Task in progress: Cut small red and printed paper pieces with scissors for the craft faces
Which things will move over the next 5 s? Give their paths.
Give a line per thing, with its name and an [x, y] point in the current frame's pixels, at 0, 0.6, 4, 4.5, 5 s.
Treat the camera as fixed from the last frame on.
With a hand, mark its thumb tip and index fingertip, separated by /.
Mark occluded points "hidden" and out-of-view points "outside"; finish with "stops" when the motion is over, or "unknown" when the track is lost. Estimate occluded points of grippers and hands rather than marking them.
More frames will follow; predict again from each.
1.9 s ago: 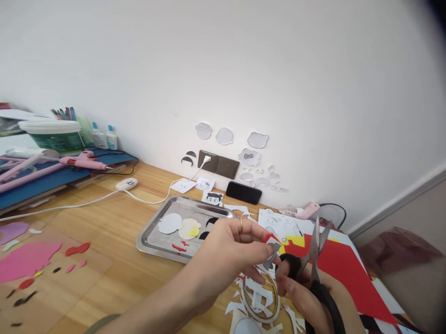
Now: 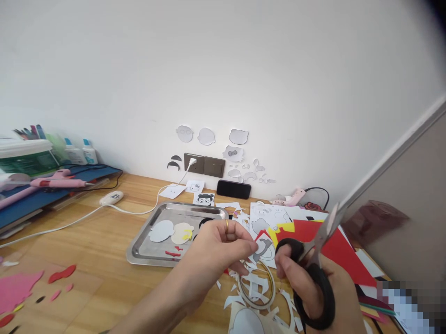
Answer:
small red piece with printed paper template: [263, 245] [266, 250] [245, 231] [239, 221] [251, 227]
left hand: [260, 244]/[255, 252] [274, 257]/[264, 255] [255, 237]/[251, 237] [246, 215]/[246, 223] [234, 223]/[244, 213]
right hand: [277, 251]/[278, 269] [269, 250]/[270, 261] unknown

